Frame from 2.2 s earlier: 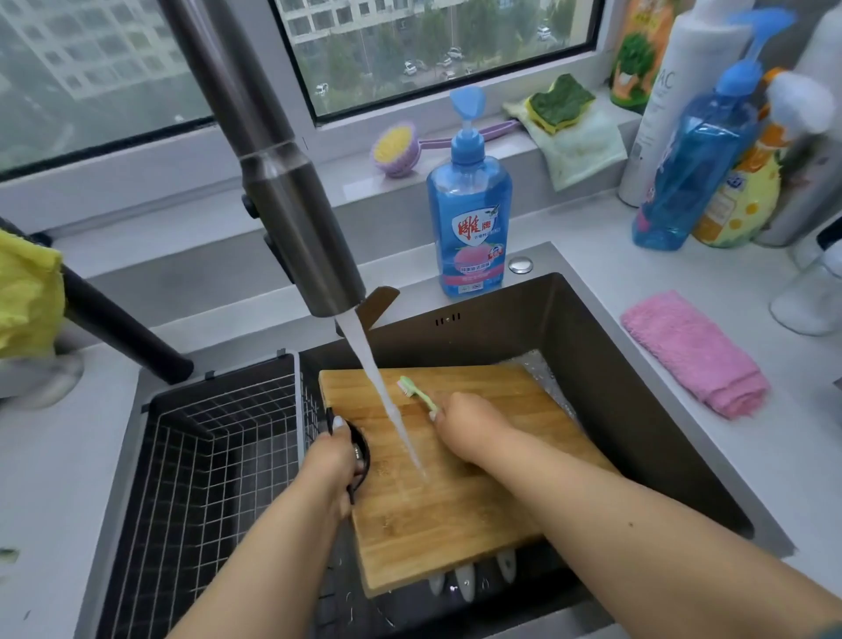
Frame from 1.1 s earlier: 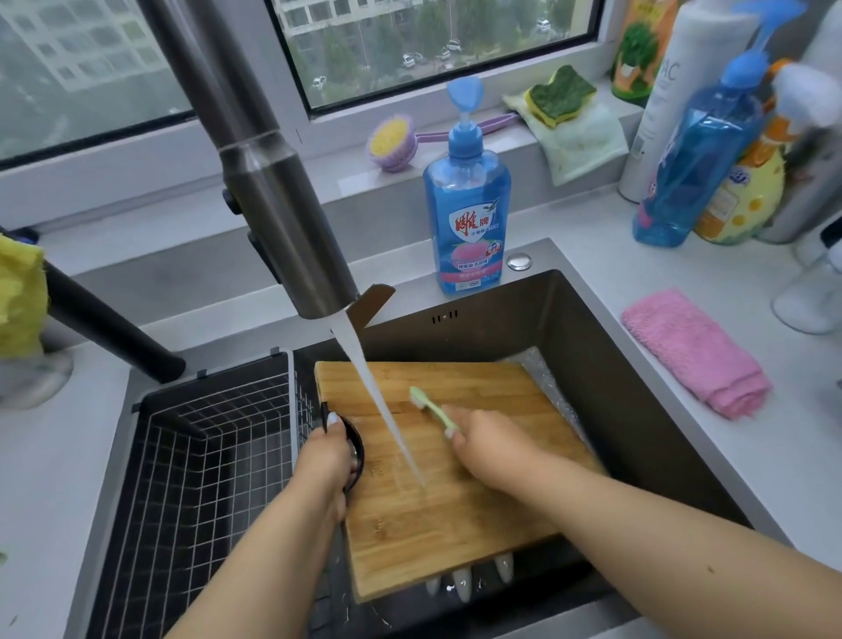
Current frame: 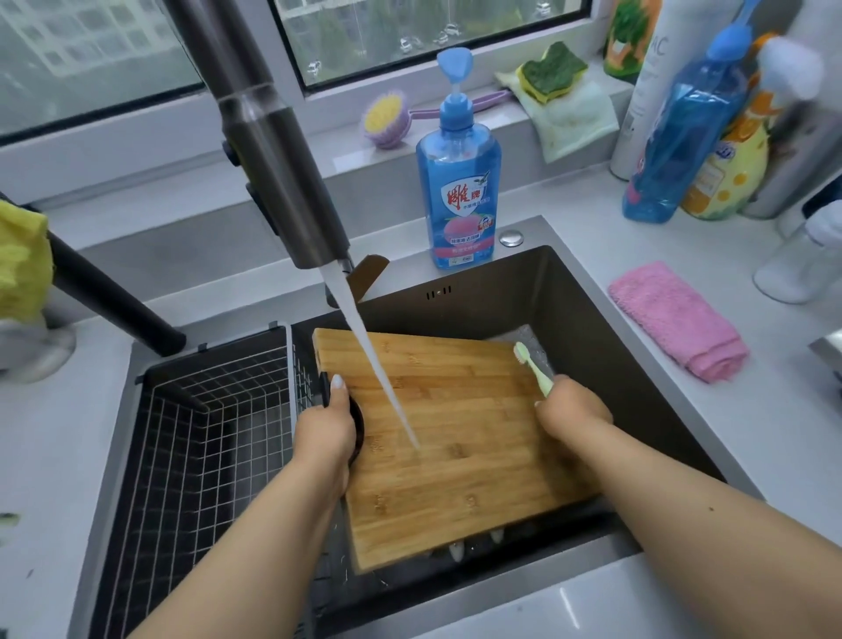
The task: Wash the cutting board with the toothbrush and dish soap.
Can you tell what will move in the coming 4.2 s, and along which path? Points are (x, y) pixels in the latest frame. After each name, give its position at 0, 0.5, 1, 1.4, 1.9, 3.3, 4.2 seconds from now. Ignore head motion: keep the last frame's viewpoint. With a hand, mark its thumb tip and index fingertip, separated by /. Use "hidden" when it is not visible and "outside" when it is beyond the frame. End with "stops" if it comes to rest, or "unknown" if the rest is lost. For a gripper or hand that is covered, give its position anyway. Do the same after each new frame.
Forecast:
wooden cutting board with black handle: (450, 439) (422, 457) (392, 446) (377, 413) (396, 415) (455, 450) (435, 450)
light green toothbrush: (538, 373) (559, 361) (565, 378) (581, 352) (582, 343) (451, 411) (368, 384)
left hand: (333, 371)/(350, 413) (269, 384)/(298, 430) (190, 377)/(251, 428) (99, 383)/(182, 413) (127, 408)/(112, 372) (375, 490)/(398, 400) (365, 498)/(364, 412)
right hand: (547, 400)/(553, 393) (542, 380)/(553, 392) (540, 366)/(533, 380) (559, 324)/(544, 349) (537, 360)/(549, 370) (464, 426)/(455, 406) (377, 401)/(372, 380)

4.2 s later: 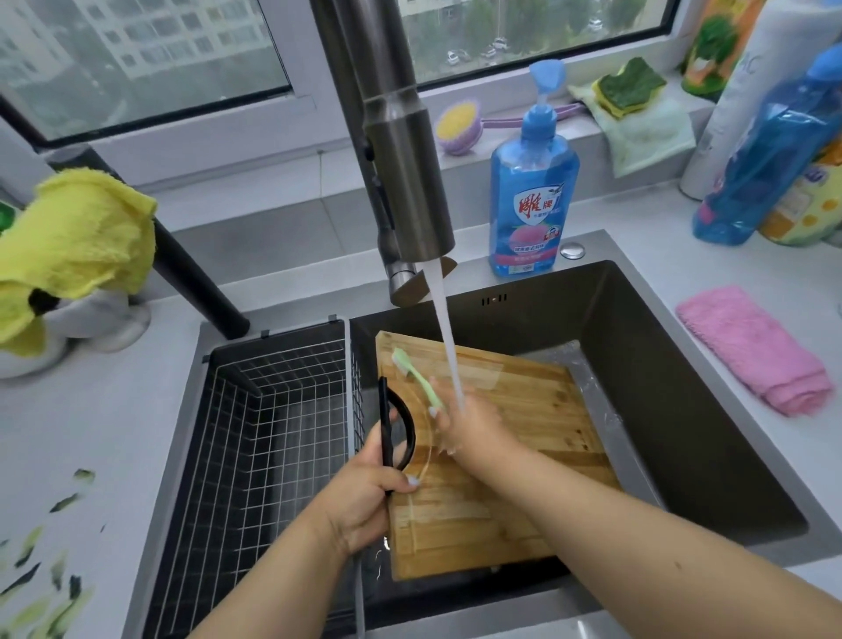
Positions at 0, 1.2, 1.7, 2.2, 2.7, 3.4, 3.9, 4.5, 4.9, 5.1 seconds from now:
wooden cutting board with black handle: (489, 455) (500, 452) (502, 436) (505, 437) (505, 432) (503, 444) (496, 450) (490, 446) stops
light green toothbrush: (424, 383) (456, 471) (458, 465) (457, 519) (468, 467) (514, 436) (462, 414) (439, 369) (415, 366) (434, 344)
left hand: (418, 494)/(419, 410) (396, 425)/(414, 415) (394, 402)/(413, 403) (392, 401)/(414, 413) (396, 400)/(416, 408) (394, 414)/(415, 422) (394, 425)/(409, 428) (391, 425)/(410, 426) (392, 419)/(411, 417) (393, 418)/(411, 418)
right hand: (433, 401)/(427, 380) (473, 486)/(451, 444) (480, 478)/(450, 435) (495, 537)/(449, 495) (489, 479)/(461, 437) (526, 448)/(512, 416) (475, 429)/(460, 398) (454, 386)/(443, 372) (428, 379)/(415, 367) (442, 370)/(437, 373)

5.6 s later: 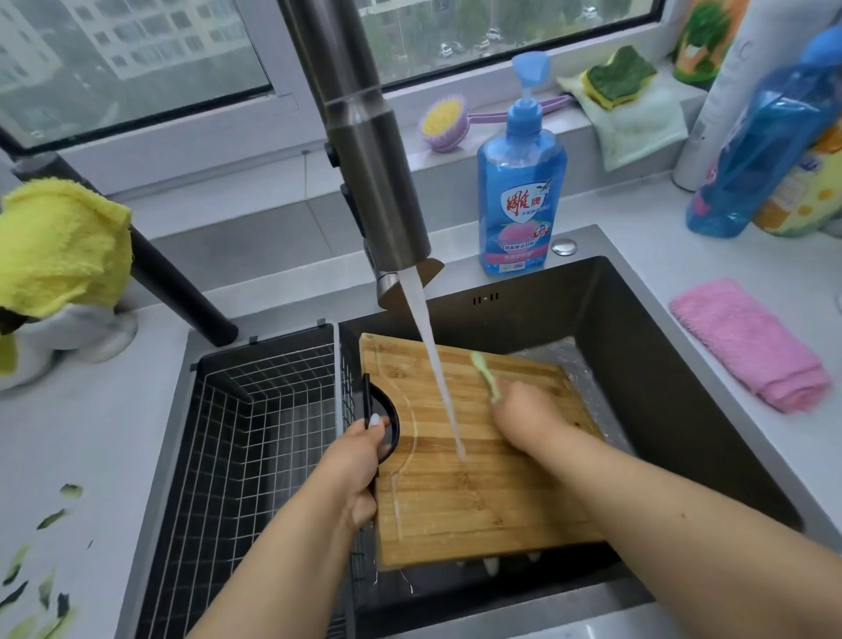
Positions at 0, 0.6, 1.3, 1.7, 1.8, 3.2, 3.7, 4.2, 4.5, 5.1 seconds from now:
wooden cutting board with black handle: (480, 448) (487, 451) (492, 445) (501, 449) (501, 449) (483, 449) (496, 452) (496, 458) stops
light green toothbrush: (489, 379) (535, 411) (602, 436) (595, 463) (619, 471) (529, 390) (519, 404) (481, 421) (528, 425) (508, 486)
left hand: (381, 424)/(400, 421) (383, 424)/(400, 426) (382, 424)/(398, 436) (373, 419)/(389, 439) (374, 420)/(391, 440) (376, 426)/(394, 441) (378, 431)/(395, 446) (385, 436)/(400, 449) (385, 443)/(402, 455) (382, 434)/(398, 450)
right hand: (495, 395)/(491, 390) (541, 425)/(535, 403) (629, 461)/(613, 454) (614, 483)/(585, 447) (633, 490)/(609, 449) (538, 400)/(535, 399) (525, 414)/(520, 406) (490, 436)/(480, 421) (536, 435)/(523, 419) (522, 502)/(495, 471)

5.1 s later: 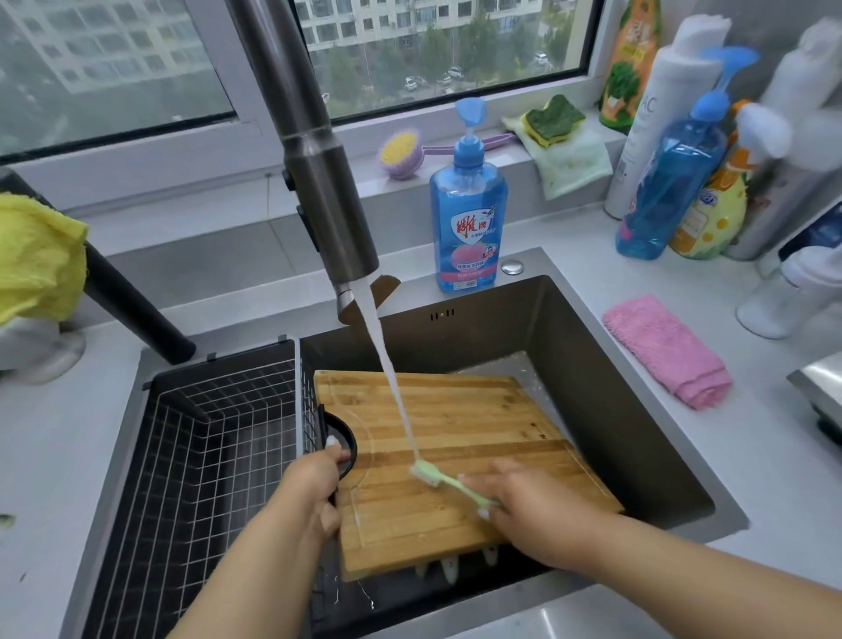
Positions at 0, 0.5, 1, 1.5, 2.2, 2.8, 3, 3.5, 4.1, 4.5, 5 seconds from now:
light green toothbrush: (460, 487) (486, 476) (516, 511) (517, 433) (445, 345) (389, 252) (365, 263) (343, 254) (354, 305) (342, 331) (426, 304)
metal pull-out faucet spray head: (331, 211) (331, 211) (331, 211) (331, 211) (331, 211) (329, 210) (335, 243) (325, 265) (333, 294) (319, 307) (397, 293)
left hand: (341, 445)/(357, 459) (331, 448)/(348, 461) (334, 442)/(351, 459) (338, 441)/(356, 457) (337, 443)/(345, 450) (339, 455)/(356, 463) (341, 450)/(357, 460) (340, 453)/(357, 462) (334, 428)/(349, 445) (344, 427)/(354, 444) (333, 423)/(347, 442)
right hand: (473, 502)/(449, 474) (491, 487)/(469, 466) (540, 532)/(508, 498) (529, 442)/(529, 452) (447, 361)/(413, 367) (292, 243)/(314, 235) (302, 287)/(321, 268) (289, 305)/(305, 273) (296, 340)/(313, 317) (278, 359)/(294, 343) (376, 346)/(393, 327)

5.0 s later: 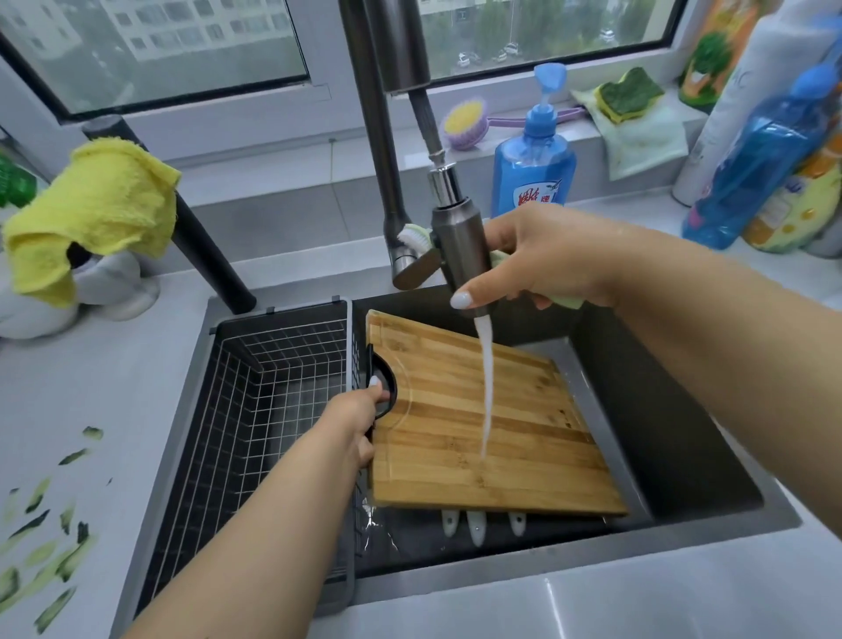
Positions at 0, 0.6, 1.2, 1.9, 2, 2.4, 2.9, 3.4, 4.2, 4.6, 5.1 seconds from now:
wooden cutting board with black handle: (480, 422) (481, 424) (478, 430) (481, 431) (481, 432) (481, 428) (479, 428) (484, 439) (447, 403) (442, 375) (453, 406)
light green toothbrush: (497, 262) (431, 266) (409, 198) (503, 255) (487, 270) (462, 221) (500, 239) (553, 402) (593, 399) (600, 386) (639, 340)
metal pull-out faucet spray head: (463, 254) (405, 266) (436, 235) (479, 260) (461, 270) (432, 206) (424, 160) stops
left hand: (380, 380)/(393, 399) (384, 392)/(396, 406) (383, 397)/(396, 410) (385, 397)/(398, 411) (385, 398)/(398, 411) (385, 399)/(398, 411) (385, 390)/(394, 407) (384, 379)/(396, 427) (288, 343)/(342, 393) (222, 354)/(298, 394) (258, 360)/(310, 382)
right hand: (446, 299)/(460, 284) (382, 303)/(393, 280) (421, 263)/(428, 237) (463, 297)/(471, 267) (443, 309)/(454, 280) (407, 242)/(416, 226) (442, 155)/(432, 193) (541, 407)/(547, 383) (582, 365)/(570, 384) (594, 351)/(578, 367) (602, 354)/(569, 347)

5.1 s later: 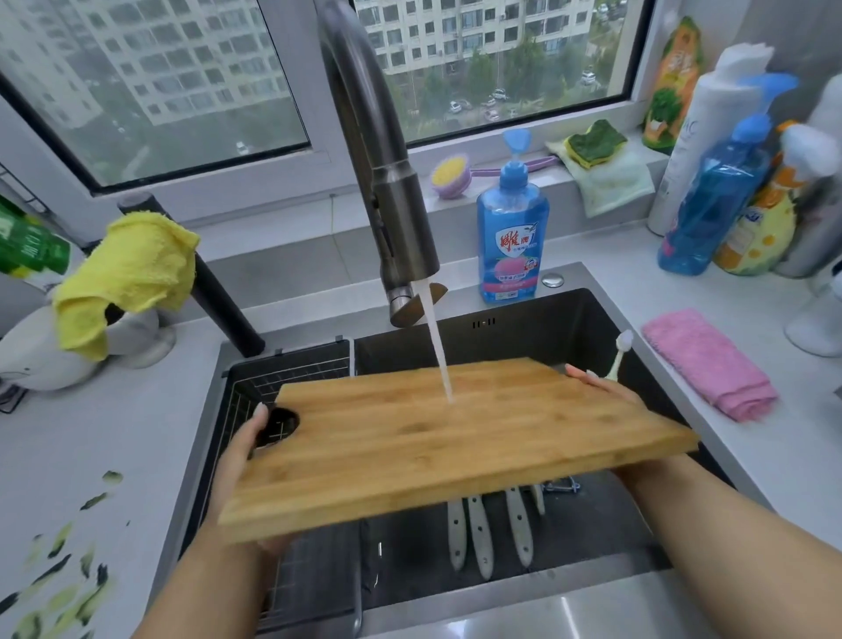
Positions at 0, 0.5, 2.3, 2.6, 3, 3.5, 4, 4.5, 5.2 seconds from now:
wooden cutting board with black handle: (447, 435) (450, 458) (469, 470) (472, 467) (476, 471) (477, 466) (476, 463) stops
light green toothbrush: (616, 365) (603, 395) (426, 407) (469, 435) (492, 393) (467, 295) (443, 239) (408, 295) (423, 308)
metal pull-out faucet spray head: (407, 223) (407, 223) (407, 223) (407, 223) (407, 223) (407, 223) (405, 226) (379, 299) (396, 308)
left hand: (268, 399)/(315, 418) (335, 439)/(355, 420) (403, 470)/(430, 428) (400, 466)/(423, 424) (404, 459)/(423, 433) (365, 402)/(408, 422) (347, 405)/(407, 424) stops
right hand: (581, 379)/(555, 374) (579, 401)/(570, 405) (442, 422)/(440, 419) (472, 450)/(462, 431) (513, 416)/(467, 398) (404, 274)/(422, 265) (379, 228)/(396, 226) (353, 309)/(371, 300) (373, 321)/(394, 316)

